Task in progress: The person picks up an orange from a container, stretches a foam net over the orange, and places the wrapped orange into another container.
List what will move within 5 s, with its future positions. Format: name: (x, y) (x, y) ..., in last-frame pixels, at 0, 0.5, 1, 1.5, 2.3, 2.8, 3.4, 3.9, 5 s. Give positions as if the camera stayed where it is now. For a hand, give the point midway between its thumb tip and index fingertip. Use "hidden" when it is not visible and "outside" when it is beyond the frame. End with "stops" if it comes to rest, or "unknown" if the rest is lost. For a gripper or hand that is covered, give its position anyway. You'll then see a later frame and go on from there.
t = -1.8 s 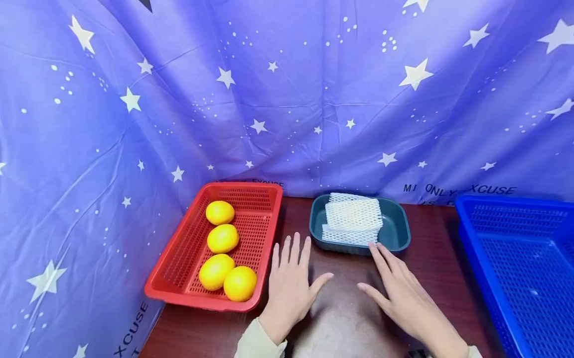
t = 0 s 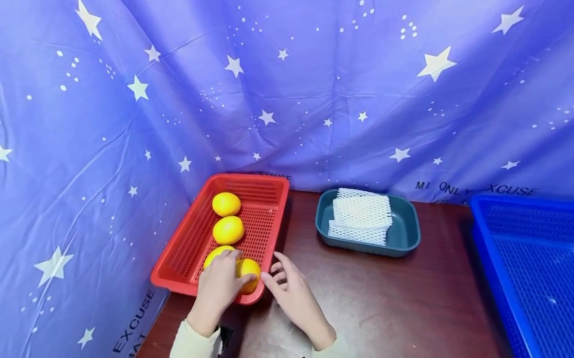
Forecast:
orange: (247, 274) (246, 270) (247, 269) (245, 261) (269, 249) (300, 256) (325, 259) (336, 261) (354, 274)
left hand: (256, 269) (258, 272) (258, 270) (253, 259) (277, 250) (308, 258) (334, 261) (342, 264) (362, 276)
right hand: (275, 263) (271, 265) (272, 265) (272, 267) (294, 260) (319, 259) (344, 264) (353, 266) (369, 271)

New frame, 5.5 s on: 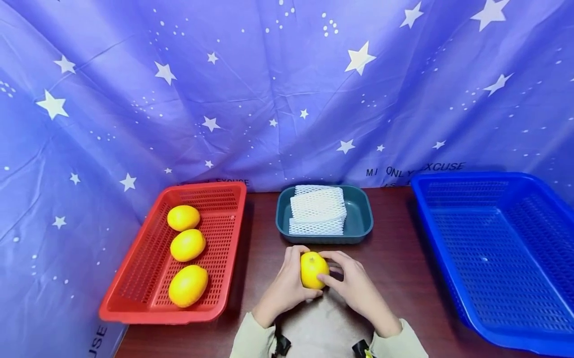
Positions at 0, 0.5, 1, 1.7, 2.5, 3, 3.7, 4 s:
white foam net sleeve: (317, 205) (317, 205) (317, 205) (317, 205) (317, 205) (317, 206) (314, 200) (308, 198)
left hand: (323, 273) (328, 275) (327, 276) (327, 272) (325, 273) (325, 273) (324, 266) (314, 242)
right hand: (325, 266) (329, 271) (328, 272) (332, 254) (343, 215) (344, 216) (350, 208) (343, 217)

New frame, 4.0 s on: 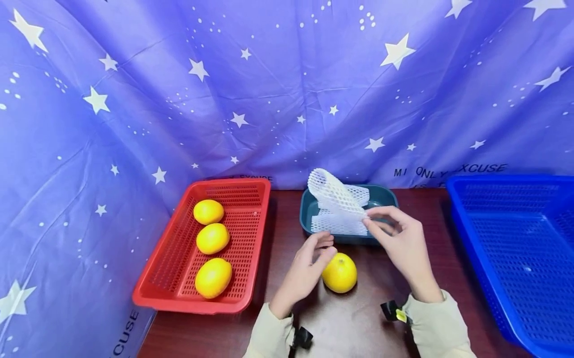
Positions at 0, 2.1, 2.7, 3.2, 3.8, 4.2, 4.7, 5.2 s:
white foam net sleeve: (337, 196) (351, 261) (347, 244) (345, 249) (342, 260) (341, 263) stops
left hand: (341, 241) (336, 247) (332, 242) (327, 244) (327, 256) (326, 263) (325, 269) (326, 268)
right hand: (373, 217) (358, 241) (365, 237) (369, 245) (364, 254) (363, 261) stops

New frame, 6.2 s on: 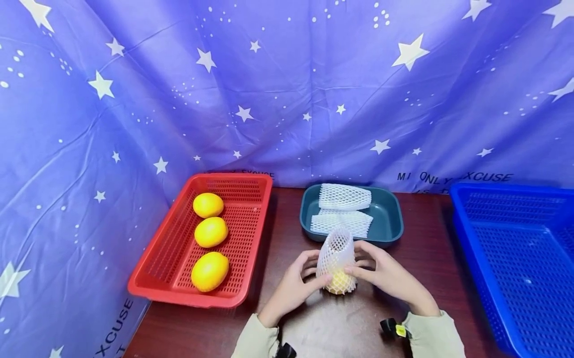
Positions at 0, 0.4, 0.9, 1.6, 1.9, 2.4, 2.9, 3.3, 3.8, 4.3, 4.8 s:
orange: (338, 275) (337, 274) (336, 274) (338, 274) (339, 275) (339, 273) (341, 261) (342, 256) (356, 257) (386, 254) (403, 253)
white foam net sleeve: (337, 263) (337, 268) (336, 270) (338, 272) (339, 273) (339, 273) (340, 263) (342, 259) (356, 260) (385, 257) (403, 256)
left hand: (335, 264) (338, 273) (339, 280) (343, 274) (343, 276) (345, 275) (346, 262) (343, 258) (355, 256) (383, 254) (396, 253)
right hand: (353, 260) (353, 268) (352, 272) (354, 269) (354, 272) (355, 271) (359, 260) (360, 255) (367, 254) (395, 251) (414, 248)

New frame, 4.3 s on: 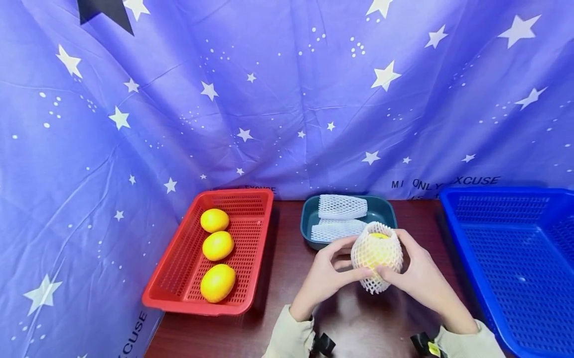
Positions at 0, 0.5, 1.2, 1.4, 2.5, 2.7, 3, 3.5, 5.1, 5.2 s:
orange: (377, 255) (391, 252) (416, 252) (428, 250) (516, 214) (519, 206) (514, 198) hidden (471, 225) (471, 225)
white foam net sleeve: (377, 258) (391, 255) (416, 253) (427, 251) (514, 215) (516, 207) (512, 199) hidden (472, 221) (472, 221)
left hand: (374, 255) (386, 254) (410, 257) (415, 256) (481, 286) (484, 286) (493, 292) (500, 296) (489, 291) (482, 289)
right hand: (386, 252) (404, 248) (432, 249) (443, 247) (542, 208) (545, 199) (539, 191) unknown

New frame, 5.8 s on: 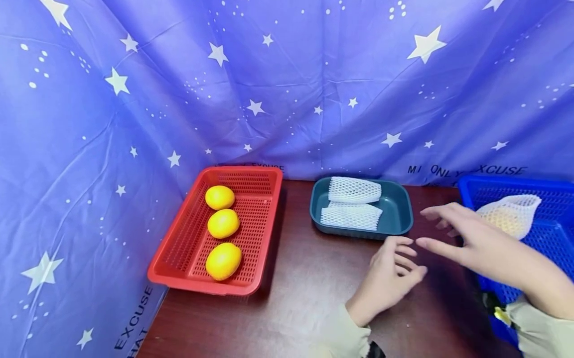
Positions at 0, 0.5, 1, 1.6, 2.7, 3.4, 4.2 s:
left hand: (429, 256) (386, 246) (355, 233) (317, 214) (253, 192) (241, 208) (239, 221)
right hand: (431, 229) (400, 240) (374, 237) (327, 240) (275, 247) stops

